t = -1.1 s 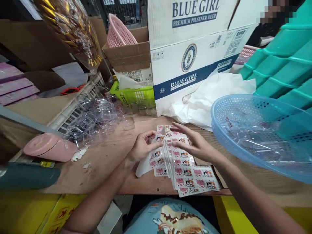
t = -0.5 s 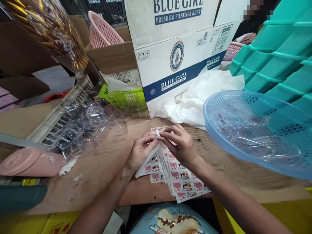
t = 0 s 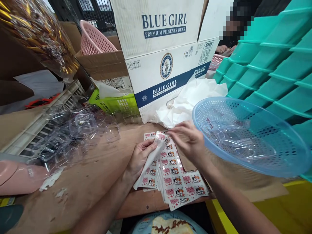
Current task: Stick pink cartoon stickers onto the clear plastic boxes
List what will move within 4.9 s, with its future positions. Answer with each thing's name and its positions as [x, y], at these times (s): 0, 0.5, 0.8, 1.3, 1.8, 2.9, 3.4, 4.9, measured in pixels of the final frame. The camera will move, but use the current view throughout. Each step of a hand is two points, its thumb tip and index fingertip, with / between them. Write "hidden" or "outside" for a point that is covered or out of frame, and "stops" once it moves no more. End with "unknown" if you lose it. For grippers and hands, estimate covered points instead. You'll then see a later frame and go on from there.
pink cartoon sticker sheet: [150, 160] [160, 167] [160, 162] [159, 177] stops
pink cartoon sticker: [162, 137] [175, 136] [184, 136] [170, 132] [162, 141] [163, 113] [163, 145] [154, 148]
clear plastic box: [112, 133] [112, 133] [112, 133] [112, 133] [112, 133] [150, 142] [154, 143] [152, 146]
left hand: [159, 144]/[160, 141] [171, 146]/[172, 141] [166, 147]/[166, 142] [164, 147]/[166, 134] [160, 142]/[160, 134] [138, 147]/[146, 147] [155, 152]/[155, 144] [152, 148]/[158, 147]
right hand: [170, 132]/[168, 132] [171, 139]/[169, 139] [184, 125]/[183, 130] [174, 134]/[172, 126] [161, 153]/[159, 146] [147, 159]/[162, 122] [185, 180]/[168, 148] [170, 173]/[162, 154]

